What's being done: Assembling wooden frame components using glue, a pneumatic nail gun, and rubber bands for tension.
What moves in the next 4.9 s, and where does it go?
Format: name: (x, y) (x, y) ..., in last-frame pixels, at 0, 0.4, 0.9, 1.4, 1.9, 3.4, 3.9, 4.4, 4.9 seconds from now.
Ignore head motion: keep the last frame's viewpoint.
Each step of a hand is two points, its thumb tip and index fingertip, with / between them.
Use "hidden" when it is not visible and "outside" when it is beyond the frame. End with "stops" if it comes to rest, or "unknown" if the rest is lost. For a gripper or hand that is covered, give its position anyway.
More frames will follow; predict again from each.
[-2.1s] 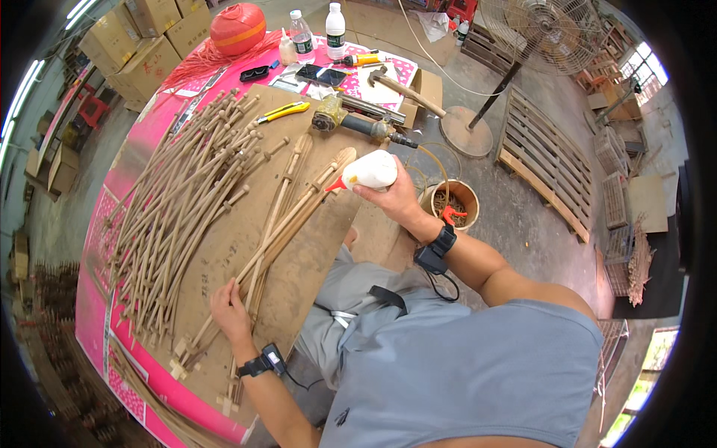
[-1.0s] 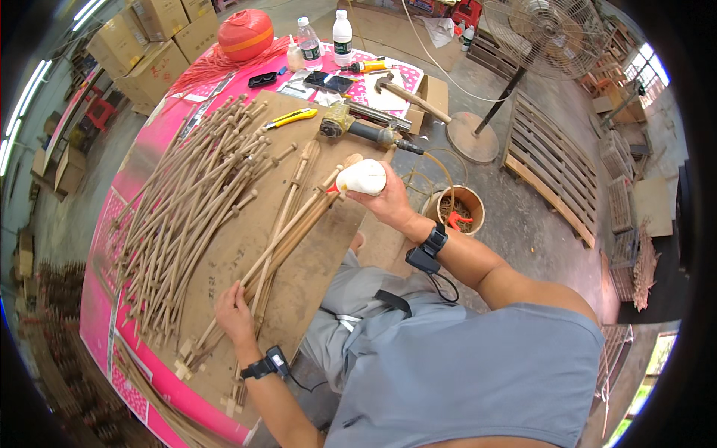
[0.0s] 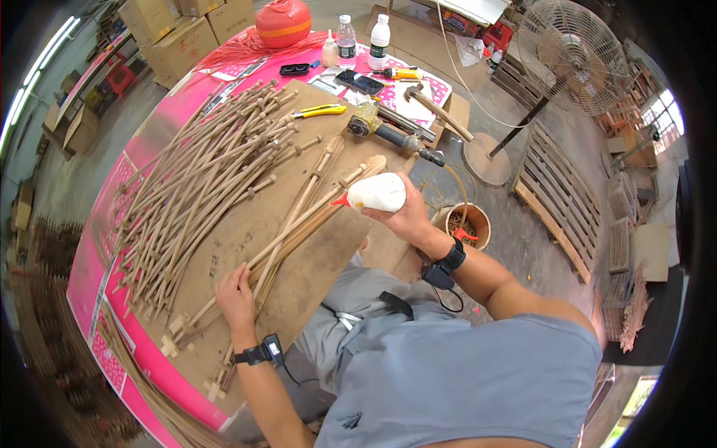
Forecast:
white glue bottle with red nozzle: (374, 194) (321, 235) (307, 245) (310, 250) (234, 295) (192, 344) (247, 267) (307, 271) (302, 263)
crossed wooden frame assembly: (280, 244) (277, 247) (274, 252) (276, 254) (259, 274) (260, 268) (261, 265) (275, 260) (274, 238)
left hand: (244, 274)/(242, 267) (247, 271)/(245, 265) (249, 270)/(246, 265) (253, 269)/(251, 264) (259, 260)/(253, 250) (256, 252)/(244, 238) (261, 254)/(257, 245) (254, 262)/(252, 254) (239, 275)/(237, 269)
right hand: (362, 213)/(376, 182) (317, 255)/(323, 219) (310, 253)/(307, 224) (315, 262)/(318, 226) (272, 291)/(257, 250) (227, 323)/(200, 313) (275, 245)/(268, 229) (321, 242)/(314, 269) (313, 250)/(307, 283)

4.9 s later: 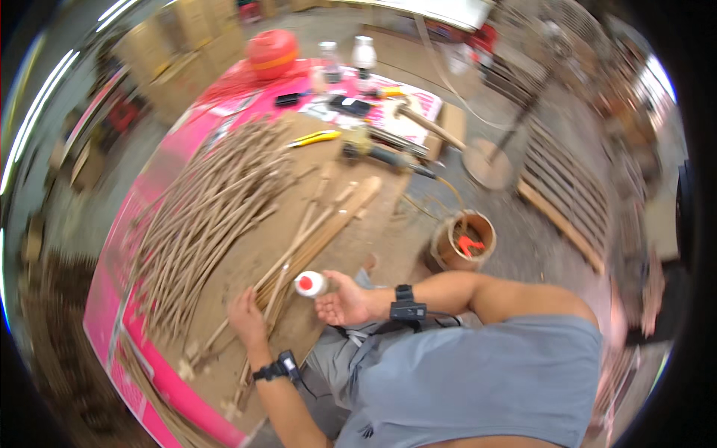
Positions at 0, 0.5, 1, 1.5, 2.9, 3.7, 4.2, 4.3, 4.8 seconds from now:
pneumatic nail gun: (381, 153) (381, 153) (381, 153) (388, 148) (309, 232) (312, 231) (333, 204) (359, 175) (387, 146)
crossed wooden frame assembly: (286, 260) (295, 259) (292, 266) (291, 271) (293, 275) (294, 274) (292, 269) (292, 267) (291, 262)
left hand: (253, 296)/(251, 291) (257, 294)/(255, 288) (263, 293)/(261, 287) (267, 292)/(265, 288) (270, 291)/(267, 285) (271, 291)/(268, 285) (267, 291)/(264, 285) (267, 290)/(264, 285) (290, 300)/(265, 275)
right hand: (323, 270)/(318, 302) (368, 243)/(363, 269) (378, 211)/(377, 235) (388, 165)/(390, 138) (325, 246)/(320, 232) (324, 245)/(321, 232) (336, 224)/(328, 206) (358, 190)/(353, 172) (393, 164)/(387, 140)

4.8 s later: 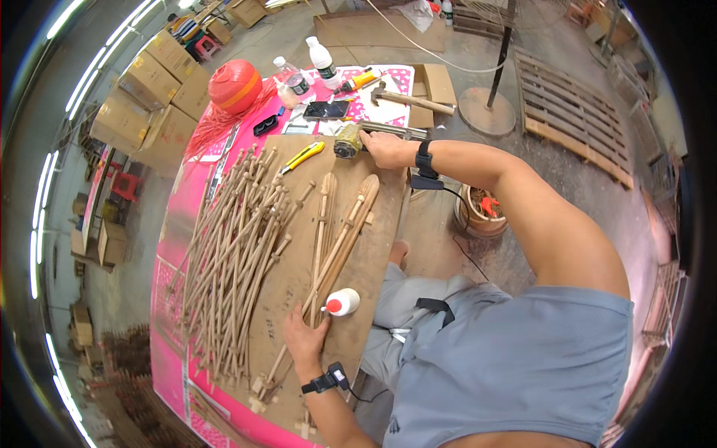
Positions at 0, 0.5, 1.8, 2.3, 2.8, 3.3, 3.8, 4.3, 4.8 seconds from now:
crossed wooden frame assembly: (317, 286) (279, 284) (294, 313) (282, 336) (325, 365) (332, 377) (342, 384) (351, 391) (349, 389)
left hand: (328, 320)/(297, 305) (298, 316)/(266, 300) (313, 328)/(277, 326) (307, 353)/(270, 353) (366, 387)/(330, 392) (363, 410)/(334, 413) (352, 422)/(316, 417) (330, 402)/(311, 376) (329, 405)/(318, 379)
right hand: (380, 157)/(366, 135) (386, 199)/(372, 185) outside outside (351, 393)/(339, 373) (336, 390)/(336, 382) (363, 404)/(353, 396) (370, 405)/(367, 403) (403, 366)/(376, 358)

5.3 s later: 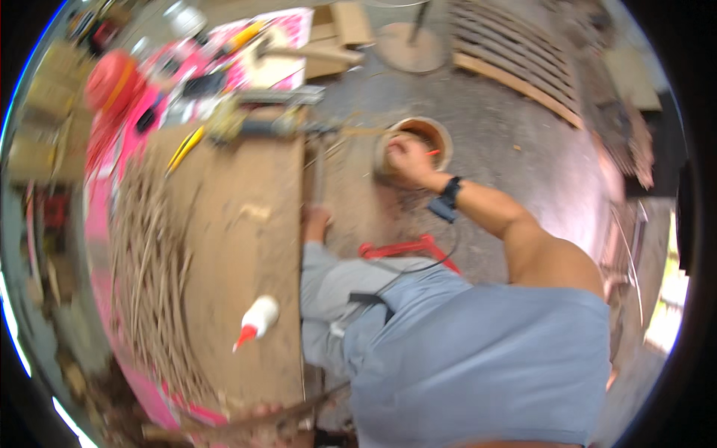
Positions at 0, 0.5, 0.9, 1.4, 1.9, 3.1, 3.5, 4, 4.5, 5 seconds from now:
crossed wooden frame assembly: (274, 419) (288, 413) (299, 409) (311, 402) (298, 398) (322, 395) (323, 394) (327, 383) (333, 376) (336, 373)
yellow rubber band: hidden hidden hidden hidden hidden (284, 383) (296, 368) (268, 316) (290, 375) (314, 366)
left hand: (268, 401)/(253, 387) (265, 357)/(251, 346) (264, 351)/(251, 340) (263, 353)/(249, 343) (263, 367)/(248, 357) (296, 403)/(289, 371) (308, 404)/(306, 371) (307, 389)/(303, 357) (317, 375)/(318, 340) (324, 366)/(320, 330)
right hand: (393, 151)/(390, 147) (400, 192)/(409, 206) (412, 160)/(409, 159) (412, 166)/(412, 165) (411, 147)/(411, 145) (287, 379)/(286, 375) (309, 377)/(316, 378) (284, 341)/(231, 314) (329, 399)/(266, 381) (347, 380)/(287, 371)

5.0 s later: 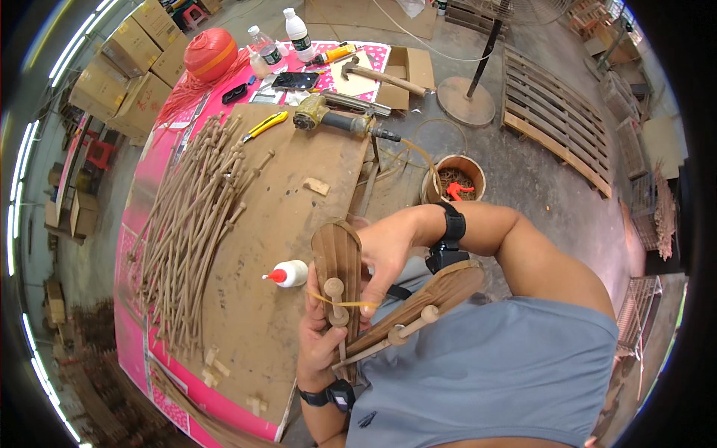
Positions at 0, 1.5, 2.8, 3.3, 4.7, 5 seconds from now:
crossed wooden frame assembly: (351, 339) (342, 337) (345, 323) (348, 300) stops
yellow rubber band: (342, 302) (346, 263) (343, 249) (325, 260) stops
left hand: (342, 326)/(346, 296) (328, 322)/(330, 298) (338, 314)/(331, 301) (344, 291)/(334, 284) (349, 286)/(338, 282) (349, 286)/(338, 282)
right hand: (371, 321)/(312, 307) (391, 231)/(388, 243) (317, 207)/(333, 217) (318, 212)/(310, 202) (331, 216)/(325, 204) (330, 219)/(322, 206)

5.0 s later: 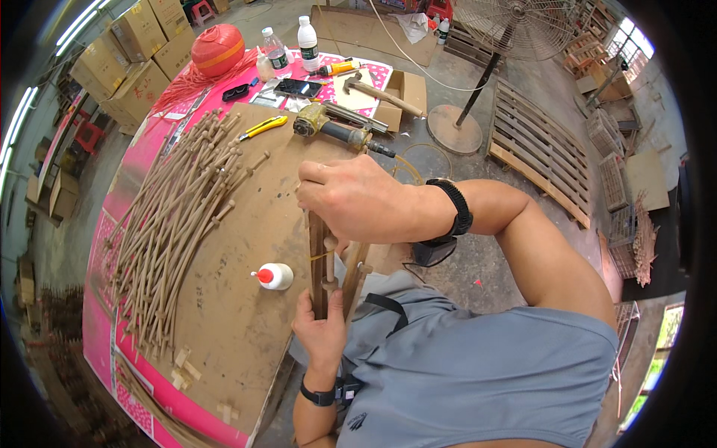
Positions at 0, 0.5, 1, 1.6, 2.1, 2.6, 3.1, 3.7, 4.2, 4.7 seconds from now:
crossed wooden frame assembly: (336, 300) (332, 300) (318, 304) (326, 308) (309, 332) (291, 345) (281, 347) (277, 354) (295, 332) (293, 318)
yellow rubber band: (322, 255) (314, 256) (296, 228) (276, 239) (259, 249) (218, 287) (210, 290) (198, 298) (252, 229) (215, 54)
left hand: (337, 291)/(325, 287) (331, 292)/(321, 285) (316, 289)/(310, 280) (326, 291)/(322, 286) (291, 315)/(285, 298) (260, 342)/(254, 328) (254, 344)/(247, 330) (248, 349)/(238, 332) (291, 340)/(272, 313) (297, 402)/(254, 414)
right hand: (329, 218)/(323, 205) (318, 215)/(313, 203) (320, 204)/(319, 186) (298, 253)/(288, 246) (336, 194)/(352, 191) (325, 197)/(343, 194) (329, 211)/(347, 207) (331, 240)/(341, 233) (342, 377)/(318, 362) (310, 358)/(276, 348)

